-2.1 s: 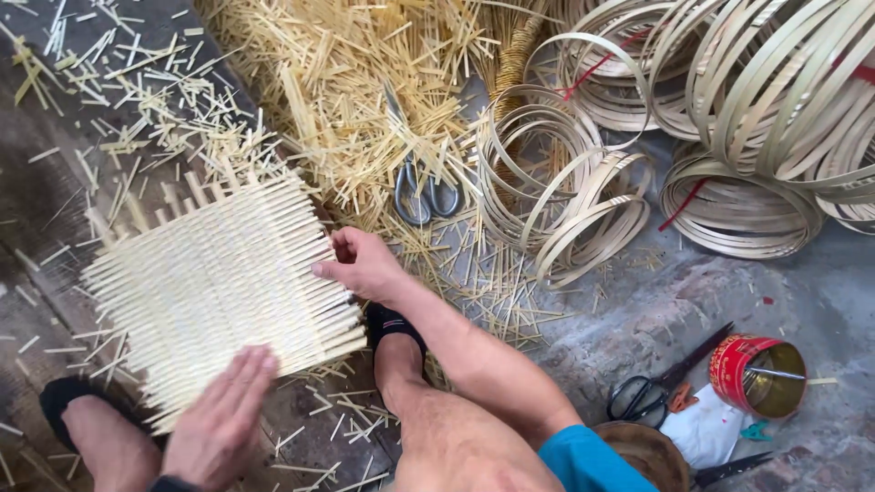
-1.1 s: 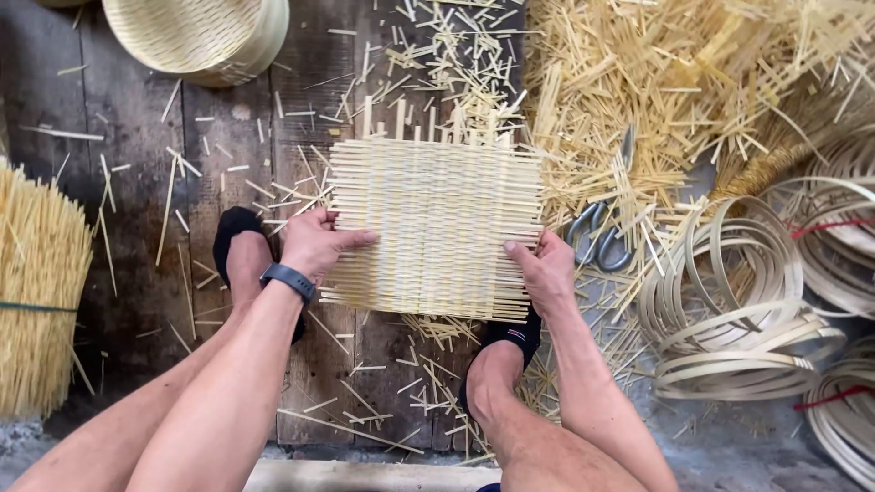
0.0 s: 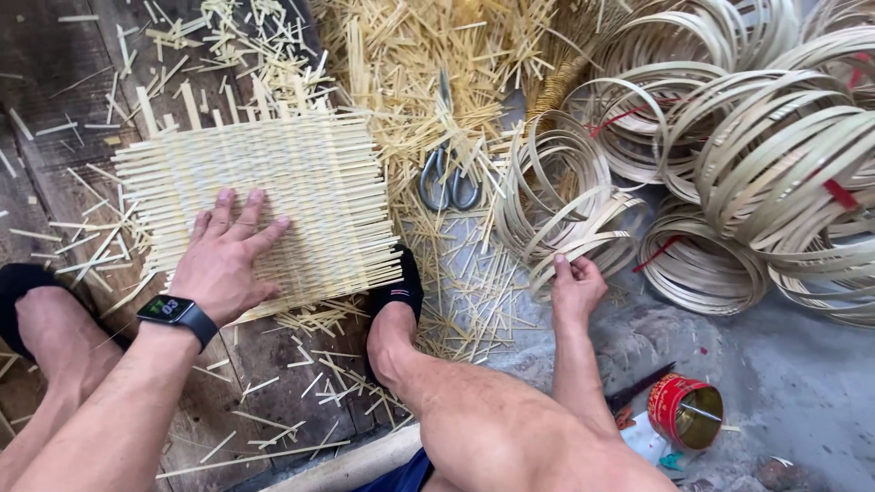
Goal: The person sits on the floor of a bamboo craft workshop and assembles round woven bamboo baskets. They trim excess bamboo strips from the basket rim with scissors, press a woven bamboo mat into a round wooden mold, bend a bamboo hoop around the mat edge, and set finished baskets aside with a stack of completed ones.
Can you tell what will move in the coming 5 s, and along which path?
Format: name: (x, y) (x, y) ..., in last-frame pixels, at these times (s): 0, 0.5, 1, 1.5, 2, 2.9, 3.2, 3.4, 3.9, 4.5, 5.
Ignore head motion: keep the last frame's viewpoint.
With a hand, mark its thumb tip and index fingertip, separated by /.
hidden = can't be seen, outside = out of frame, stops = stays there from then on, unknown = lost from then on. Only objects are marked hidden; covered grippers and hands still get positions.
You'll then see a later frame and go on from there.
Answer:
woven bamboo mat: (260, 212) (258, 230) stops
thin bamboo hoop: (585, 235) (602, 284) (634, 356) (611, 283) (453, 243) (362, 248) (336, 219) (343, 258) (293, 236) (263, 226) (272, 228)
thin bamboo hoop: hidden (605, 279) (626, 337) (620, 276) (668, 288) (613, 283) (596, 281) (586, 280) stops
left hand: (280, 290)/(291, 217) (282, 249)/(259, 197) (316, 262)/(303, 219) (408, 282)/(397, 254) (424, 214)/(459, 221) (216, 187)/(230, 225) (181, 192)/(199, 234) (190, 179)/(209, 224) (115, 174)/(146, 223) (159, 215)/(155, 206) (192, 243)/(179, 232)
right hand: (562, 254)/(577, 256) (610, 312)/(616, 299) (638, 333)/(645, 323) (595, 316)/(630, 343) (650, 330)/(648, 333) (475, 166)/(443, 211) (467, 148)/(442, 211) (454, 144)/(468, 207) (410, 129)/(407, 192) (343, 194)/(343, 182) (344, 199)/(338, 178)

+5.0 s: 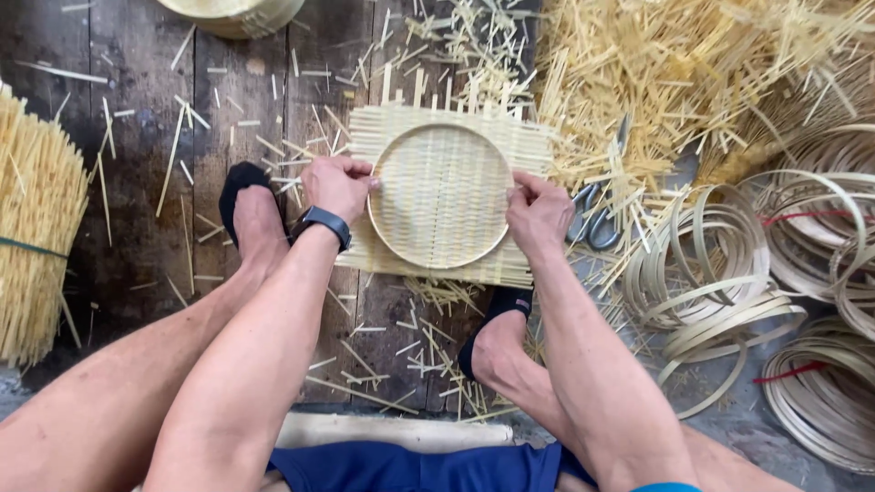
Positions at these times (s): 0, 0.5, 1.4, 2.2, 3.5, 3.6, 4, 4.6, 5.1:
woven bamboo mat: (443, 191) (443, 191) (435, 188) (436, 172) (479, 171) (487, 160) (469, 184) (457, 186) (462, 189)
thin bamboo hoop: (440, 195) (445, 187) (436, 200) (438, 189) (452, 181) (459, 172) (446, 196) stops
round wooden mold: hidden hidden hidden hidden (452, 181) (459, 172) (446, 196) stops
grey metal scissors: (604, 194) (604, 194) (604, 194) (604, 194) (580, 193) (582, 192) (585, 233) (564, 200) (517, 196)
left hand: (373, 181)/(368, 168) (380, 177)/(372, 165) (394, 151)/(379, 150) (452, 114)/(435, 133) (479, 216)/(464, 131) (480, 208)/(475, 128) (448, 230)/(475, 167) (444, 221)/(454, 158) (448, 221)/(460, 163)
right hand: (512, 195)/(514, 175) (513, 183)/(517, 173) (463, 203)/(489, 161) (465, 122)/(463, 111) (557, 233)/(579, 224) (556, 234)/(581, 226) (560, 253)/(562, 259) (558, 249)/(556, 238) (518, 219)/(547, 213)

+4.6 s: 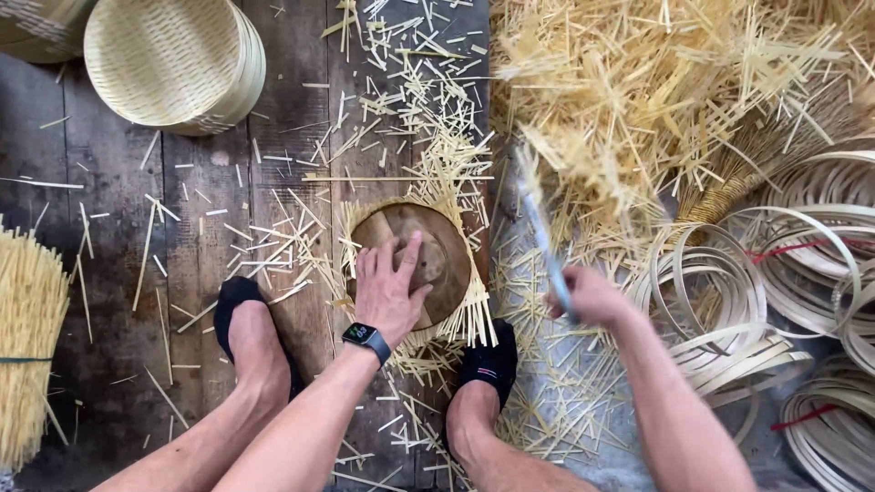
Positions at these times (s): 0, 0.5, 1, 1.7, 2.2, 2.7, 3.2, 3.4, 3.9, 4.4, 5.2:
grey metal scissors: (547, 253) (494, 255) (501, 245) (487, 234) (499, 243) (510, 239) (493, 239) (507, 240) (508, 245) (503, 239) (499, 239)
left hand: (421, 290)/(417, 230) (424, 291)/(425, 234) (400, 292)/(433, 240) (444, 305)/(447, 275) (433, 314)/(445, 273) (431, 291)/(408, 224) (425, 301)/(442, 240) (413, 303)/(448, 251) (435, 311)/(439, 260) (439, 315)/(441, 291) (425, 307)/(438, 235)
right hand: (550, 302)/(550, 288) (503, 275)/(535, 264) (518, 251)/(538, 250) (504, 252)/(534, 242) (528, 249)/(541, 253) (534, 251)/(546, 253) (533, 247)/(539, 244) (532, 240)/(541, 250) (537, 249)/(547, 254) (523, 246)/(541, 247) (518, 250)/(545, 250)

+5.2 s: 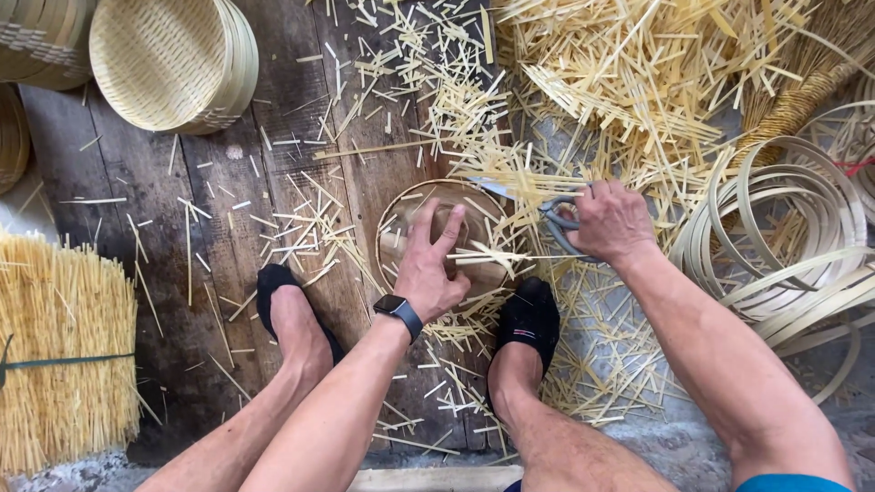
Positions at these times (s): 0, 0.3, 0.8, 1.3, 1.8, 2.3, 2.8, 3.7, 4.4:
woven bamboo mat: (446, 246) (447, 250) (441, 254) (436, 249) (448, 251) (460, 255) (448, 262) (453, 247) (429, 255)
thin bamboo hoop: (446, 246) (447, 250) (441, 254) (436, 249) (448, 251) (460, 255) (448, 262) (453, 247) (433, 261)
round wooden mold: (446, 246) (447, 250) (442, 254) (437, 250) (448, 252) (458, 260) (448, 265) (458, 242) (459, 264)
grey metal scissors: (540, 204) (541, 199) (527, 211) (652, 220) (701, 103) (609, 170) stops
left hand: (462, 282)/(465, 206) (463, 285)/(472, 213) (451, 292)/(480, 234) (463, 259)/(428, 206) (438, 220)/(406, 187) (492, 202)/(479, 197) (412, 196)/(410, 204) (414, 285)/(420, 280) (388, 269)/(403, 241)
right hand: (561, 214)/(592, 210) (550, 228)/(597, 194) (559, 218)/(579, 217) (643, 247)/(694, 272) (660, 155)/(686, 168) (512, 259)/(520, 256) (505, 274)/(523, 271) (503, 270)/(500, 271) (508, 267)/(493, 261)

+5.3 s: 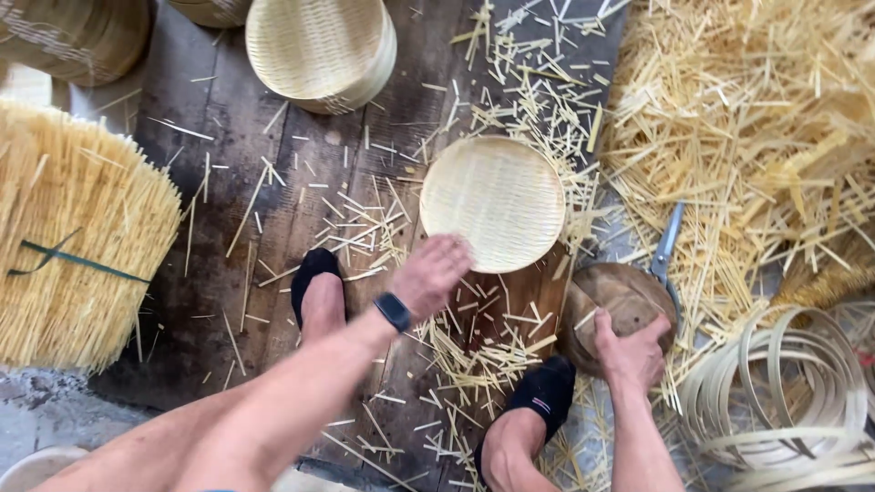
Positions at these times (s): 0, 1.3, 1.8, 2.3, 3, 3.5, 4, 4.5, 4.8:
woven bamboo mat: (492, 202) (327, 38) stops
thin bamboo hoop: (492, 202) (327, 38) stops
round wooden mold: (618, 318) (513, 285) (475, 279) (475, 279) (475, 279) hidden hidden hidden hidden
woven bamboo mat: hidden hidden outside outside (108, 103) (484, 290) (497, 273) (494, 285) (494, 285)
thin bamboo hoop: hidden hidden hidden hidden hidden hidden hidden (838, 479) (842, 428)
left hand: (443, 259)/(468, 245) (474, 251)/(470, 228) (5, 163)/outside (15, 256)/(31, 252) (368, 287)/(366, 292) (423, 266)/(402, 240) (427, 248)/(425, 233) (384, 210)/(351, 182) (359, 197)/(330, 175)
right hand: (598, 312)/(665, 314) (595, 300)/(563, 281) (564, 309)/(561, 309) (586, 317)/(579, 320) (601, 312)/(564, 297) (547, 305)/(558, 289) (615, 309)/(647, 302) (833, 475)/(849, 475) (755, 459)/(761, 451)

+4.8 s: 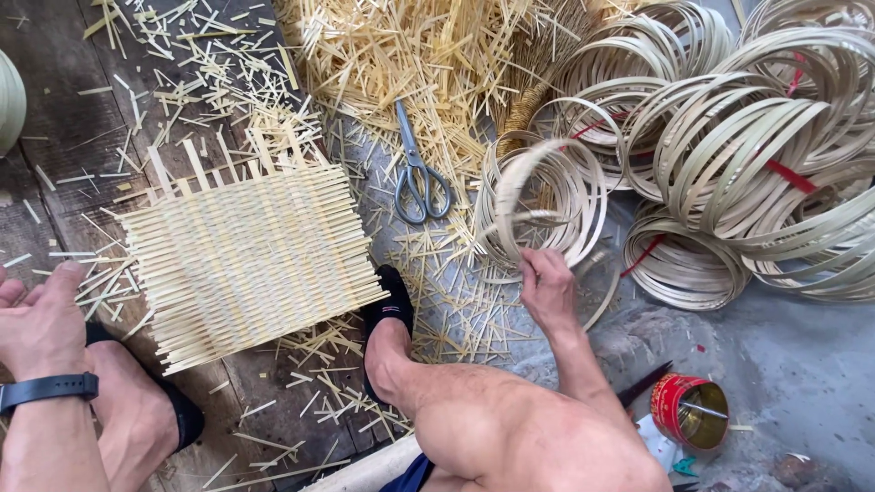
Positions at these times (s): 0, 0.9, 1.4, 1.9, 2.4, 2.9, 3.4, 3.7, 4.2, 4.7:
woven bamboo mat: (253, 262) (253, 262) (253, 262) (253, 262) (253, 262) (253, 262) (253, 262) (253, 262) (253, 262) (238, 233)
thin bamboo hoop: (550, 205) (394, 180) (386, 407) (263, 218) (259, 248) (249, 242) (267, 246) (273, 250) (273, 246) (261, 238)
left hand: (78, 281)/(20, 281) (318, 224)/(352, 196) (253, 216)/(310, 295) (94, 246)/(168, 246) (126, 227)/(152, 254) (148, 254)/(149, 247) (200, 268)/(192, 263) (202, 266)/(193, 263) (201, 266)/(191, 262) (238, 182)/(239, 175)
right hand: (527, 260)/(527, 252) (399, 311)/(404, 278) (301, 316)/(278, 306) (388, 165)/(364, 196) (361, 174)/(348, 209) (320, 214)/(324, 204) (330, 218)/(333, 205) (332, 217)/(335, 205) (333, 219)/(338, 206) (249, 319)/(228, 266)

